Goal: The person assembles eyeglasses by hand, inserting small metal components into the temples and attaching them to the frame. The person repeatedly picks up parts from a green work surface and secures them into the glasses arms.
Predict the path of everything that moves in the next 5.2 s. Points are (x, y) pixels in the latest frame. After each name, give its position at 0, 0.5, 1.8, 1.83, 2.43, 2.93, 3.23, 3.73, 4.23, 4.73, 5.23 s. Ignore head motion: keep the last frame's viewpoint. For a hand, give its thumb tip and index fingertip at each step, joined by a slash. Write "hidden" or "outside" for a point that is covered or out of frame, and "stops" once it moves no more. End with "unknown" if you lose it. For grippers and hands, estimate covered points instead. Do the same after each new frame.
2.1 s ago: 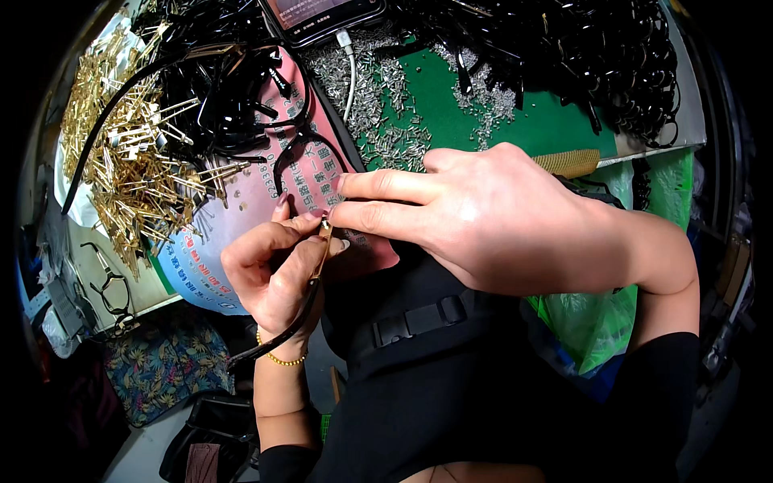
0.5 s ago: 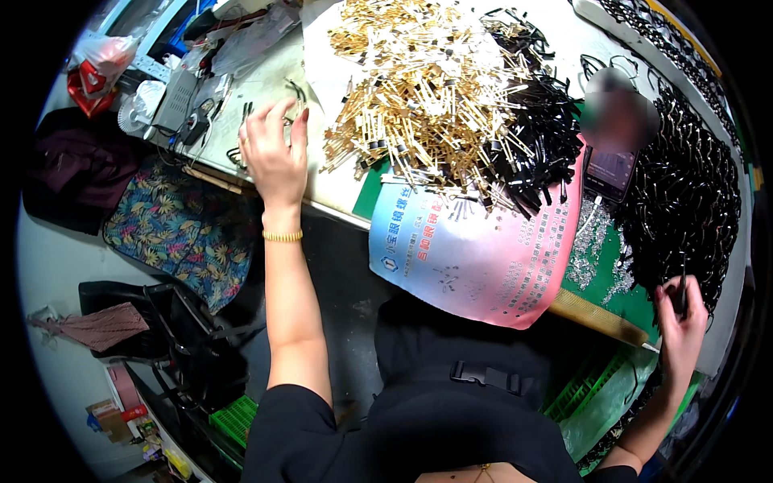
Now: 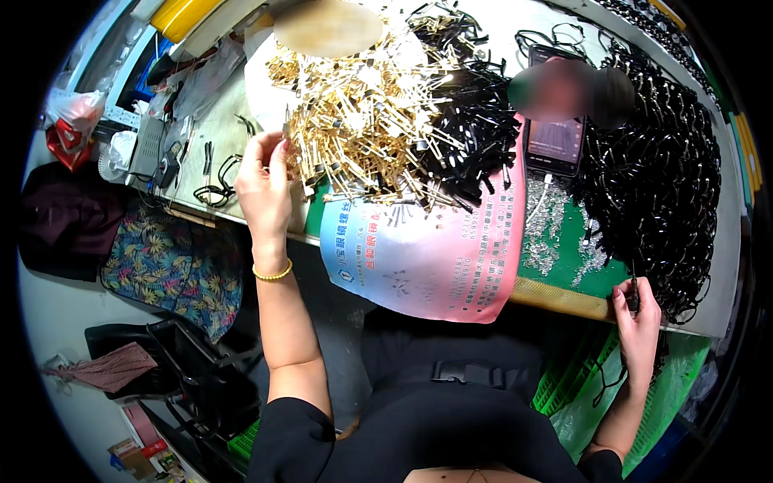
black electric screwdriver: (635, 304) (633, 309) (596, 343) (595, 343) (589, 342) (584, 341) (581, 341) (578, 313) (584, 302) (591, 290) (602, 305)
gold metal temple piece: (286, 130) (467, 267) (546, 315) (547, 315) (551, 268) (520, 267) (527, 267) (532, 276) (508, 271) (479, 266) (445, 260)
black plastic temple tip: hidden hidden hidden hidden (575, 223) (547, 223) (556, 226) (570, 254) (324, 237) (359, 233) (405, 229)
gold metal temple piece: hidden hidden hidden hidden hidden hidden hidden hidden hidden (392, 210) (507, 256)
black plastic temple tip: hidden hidden hidden hidden hidden hidden hidden hidden hidden (555, 263) (600, 292)
left hand: (280, 142)/(279, 131) (479, 262)/(490, 246) (536, 319)/(544, 311) (537, 320)/(545, 311) (551, 281)/(559, 274) (525, 275)/(531, 273) (528, 278)/(535, 269) (518, 281)/(532, 262) (350, 214)/(348, 200) (401, 197)/(404, 183) (473, 242)/(469, 234)
right hand: (619, 289)/(625, 294) (610, 297)/(619, 297) (584, 301)/(584, 302) (582, 304)/(582, 303) (594, 302)/(588, 271) (590, 300)/(580, 270) (571, 301)/(552, 271) (555, 313)/(561, 281) (492, 203)/(492, 183) (558, 285)/(562, 277) (573, 288)/(579, 287)

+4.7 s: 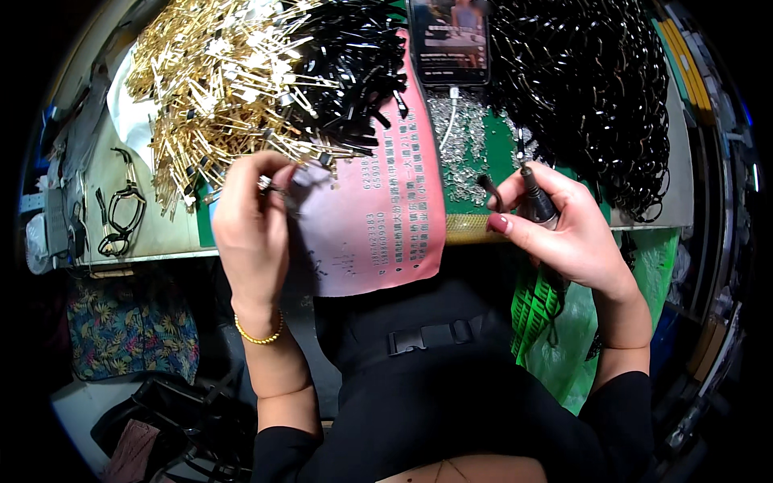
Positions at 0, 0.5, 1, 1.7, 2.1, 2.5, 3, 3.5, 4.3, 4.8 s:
black electric screwdriver: (543, 211) (562, 228) (557, 236) (562, 227) (557, 238) (551, 250) (543, 267) (496, 234) (575, 270) (536, 222)
black eyeglass frame: hidden hidden hidden hidden hidden hidden hidden hidden (541, 251) (413, 219)
gold metal temple piece: (393, 221) (345, 229) (392, 248) (442, 240) (465, 236) (419, 238) (427, 240) hidden hidden hidden
black plastic temple tip: (239, 232) (280, 209) (331, 231) (406, 280) (446, 187) (390, 202) (405, 206) (351, 245) (221, 345) (227, 269)
gold metal temple piece: (275, 188) (424, 198) (459, 224) (455, 234) (489, 202) (445, 201) (450, 199) hidden hidden (376, 173)
black plastic temple tip: (489, 190) (561, 211) (560, 216) (453, 174) (485, 140) (452, 138) (462, 141) (460, 172) (148, 307) (377, 125)
left hand: (282, 170)/(279, 153) (375, 195)/(367, 186) (427, 225)/(415, 218) (461, 249)/(466, 232) (491, 214)/(494, 201) (445, 213)/(454, 197) (452, 214)/(459, 187) (436, 210)/(448, 189) (329, 224)/(331, 181) (381, 180)/(388, 161)
right hand: (500, 216)/(503, 204) (521, 216)/(527, 212) (524, 218)/(532, 215) (552, 234)/(549, 204) (546, 226)/(527, 196) (536, 224)/(515, 188) (516, 229)/(485, 199) (497, 259)/(497, 211) (581, 227)/(570, 235) (527, 231)/(520, 198)

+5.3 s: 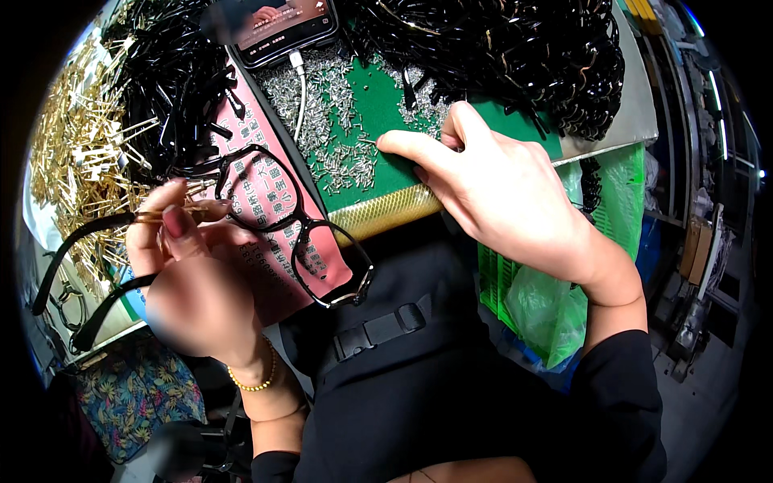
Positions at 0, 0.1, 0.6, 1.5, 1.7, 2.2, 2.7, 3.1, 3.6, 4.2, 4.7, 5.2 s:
black electric screwdriver: (431, 193) (426, 195) (403, 202) (388, 190) (385, 195) (388, 185) (424, 156) (452, 168) (487, 186) (527, 209) (508, 195) (507, 192)
black eyeglass frame: (298, 221) (300, 218) (310, 292) (316, 295) (316, 295) (324, 290) (280, 200) (269, 202) (269, 202) (252, 156) stops
gold metal temple piece: hidden (171, 256) hidden hidden hidden hidden hidden hidden hidden (269, 287) (283, 270) (279, 286)
black plastic temple tip: (115, 298) (103, 256) (198, 169) (222, 191) (223, 191) (227, 164) (171, 115) (91, 233) (142, 297) (213, 357) (252, 374) (250, 381)
gold metal temple piece: (155, 216) (155, 197) (256, 182) (274, 195) (275, 194) (276, 180) (211, 98) (205, 102) (205, 102) (188, 66) (187, 69) (175, 76)
black plastic temple tip: (70, 244) (73, 222) (180, 157) (198, 194) (202, 202) (219, 133) (171, 74) (111, 104) (111, 104) (90, 88) (78, 98) (70, 117)
left hand: (170, 210)/(175, 181) (168, 194)/(172, 170) (260, 196)/(263, 179) (266, 210)/(273, 199) (270, 210)/(272, 193) (273, 202)/(272, 181) (210, 117)/(210, 91) (130, 242)/(130, 194) (209, 295)/(203, 287) (286, 271)/(268, 271) (280, 268)/(274, 269) (281, 264)/(272, 267)
right hand: (435, 175)/(398, 143) (436, 174)/(393, 140) (413, 225)/(326, 211) (400, 211)/(314, 201) (396, 211)/(310, 202) (369, 204)/(318, 183) (427, 171)/(394, 143) (445, 184)/(401, 155) (445, 179)/(394, 139) (395, 238)/(316, 231) (392, 240)/(315, 235) (386, 241)/(310, 238)

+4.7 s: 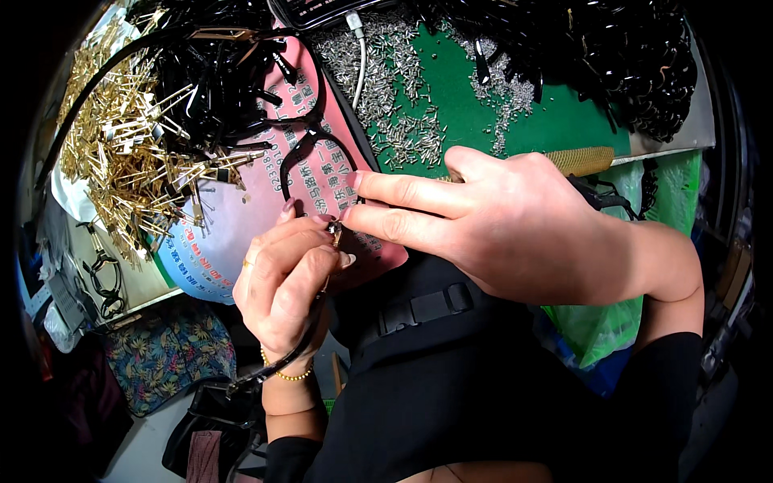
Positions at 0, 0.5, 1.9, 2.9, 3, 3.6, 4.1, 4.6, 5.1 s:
black electric screwdriver: (580, 191) (579, 187) (598, 24) (446, 135) (391, 176) (564, 72) (617, 166) (569, 213) (543, 244)
black eyeglass frame: (306, 126) (302, 126) (106, 311) (103, 292) stops
gold metal temple piece: (332, 248) (326, 262) hidden hidden hidden hidden hidden hidden hidden
black plastic temple tip: (290, 355) (287, 360) (80, 301) hidden hidden hidden hidden hidden hidden
black plastic temple tip: (97, 78) (90, 98) hidden hidden hidden hidden hidden hidden hidden
black plastic temple tip: hidden hidden hidden hidden (311, 238) (271, 109) (276, 115) stops
gold metal temple piece: hidden hidden hidden hidden hidden hidden (201, 192) (298, 211) (428, 246)
black plastic temple tip: hidden hidden hidden hidden hidden hidden (557, 133) (503, 204) (478, 245)
left hand: (329, 245)/(323, 247) (331, 239)/(320, 243) (105, 234)/(101, 243) (149, 248)/(128, 231) (274, 234)/(243, 205) (267, 139)/(255, 114) (200, 201)/(189, 199) (271, 219)/(274, 197) (409, 256)/(411, 246)
right hand: (453, 222)/(370, 212) (445, 224)/(364, 216) (567, 7)/outside (383, 190)/(386, 151) (339, 235)/(341, 197) (562, 82)/(572, 75) (565, 158)/(560, 127) (508, 225)/(495, 198) (492, 257)/(464, 233)

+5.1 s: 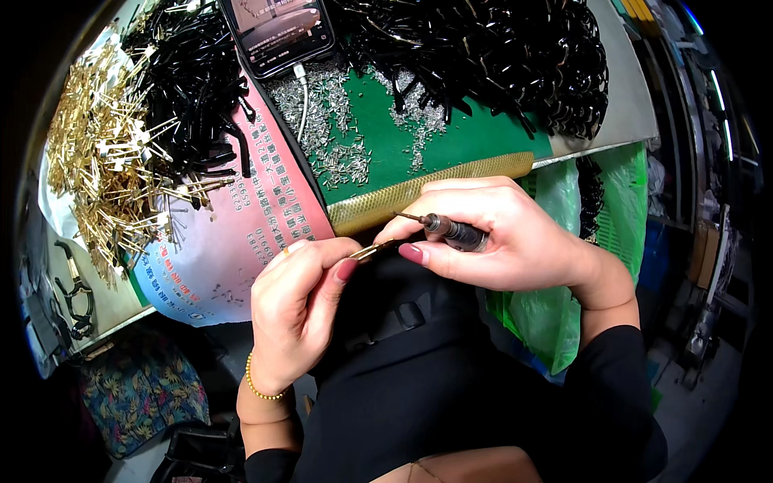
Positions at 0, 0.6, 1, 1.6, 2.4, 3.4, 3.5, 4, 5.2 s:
black electric screwdriver: (463, 234) (472, 218) hidden hidden hidden (442, 225) (442, 224) (347, 216) (471, 204)
gold metal temple piece: (366, 251) (387, 268) (330, 169) (305, 209) (313, 192) (332, 189) (335, 188) hidden hidden
black plastic temple tip: (405, 242) (417, 258) (322, 92) (296, 140) (308, 117) (348, 124) (350, 124) hidden (389, 345)
left hand: (351, 262)/(352, 252) (360, 278)/(374, 261) (334, 186)/(328, 153) (315, 217)/(325, 199) (317, 198)/(329, 185) (334, 202)/(330, 178) (335, 202)/(330, 178) (265, 233)/(241, 197) (379, 254)/(378, 244)
right hand: (418, 251)/(391, 232) (445, 243)/(449, 205) (467, 181)/(438, 150) (462, 176)/(429, 148) (463, 175)/(426, 149) (397, 210)/(356, 175) (396, 210)/(359, 177) (341, 222)/(322, 181) (401, 223)/(407, 215)

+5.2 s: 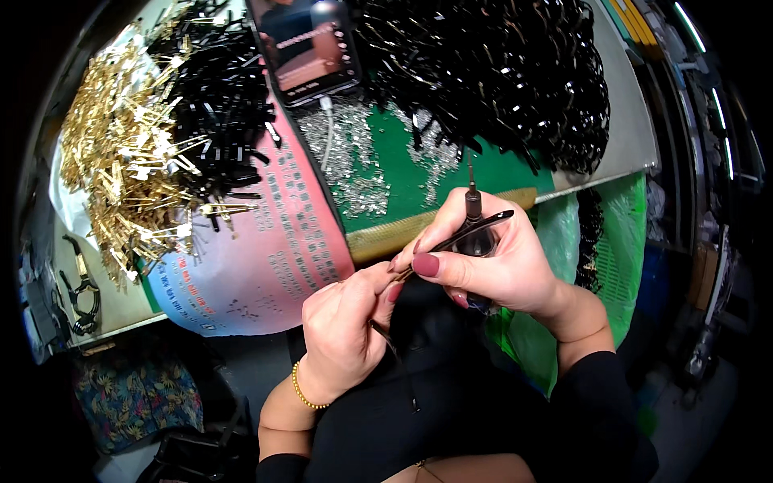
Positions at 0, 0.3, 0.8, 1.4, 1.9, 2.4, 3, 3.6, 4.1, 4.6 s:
black electric screwdriver: (478, 239) (504, 241) hidden hidden hidden (454, 215) (474, 282) (585, 207) (469, 277) hidden
black eyeglass frame: hidden hidden hidden hidden hidden hidden hidden (578, 144) (388, 283) (319, 244)
gold metal temple piece: hidden hidden (344, 269) (333, 279) (317, 276) (320, 270) (349, 278) (291, 300) (237, 319) hidden
black plastic temple tip: (399, 362) (412, 365) (293, 264) (279, 276) (264, 270) (275, 252) (369, 299) (196, 258) (206, 375) hidden
gold metal temple piece: (399, 277) (425, 274) (366, 218) (352, 233) (334, 229) (337, 219) (349, 223) (278, 245) (211, 268) hidden
black plastic temple tip: (465, 231) (496, 230) (345, 155) (321, 176) (312, 170) (328, 155) (363, 169) (242, 235) (135, 316) hidden
left hand: (393, 280)/(392, 271) (410, 281)/(412, 272) (369, 227)/(375, 211) (359, 239)/(362, 223) (338, 237)/(349, 219) (340, 229)/(352, 212) (341, 232)/(344, 206) (252, 217)/(262, 194) (226, 269)/(226, 230) (285, 220)/(296, 194)
right hand: (417, 254)/(422, 247) (448, 258)/(454, 252) (472, 217)/(447, 191) (473, 215)/(443, 190) (472, 213)/(445, 188) (458, 223)/(421, 191) (407, 244)/(391, 208) (583, 158)/(582, 164) (439, 282)/(430, 272) (447, 222)/(414, 192)

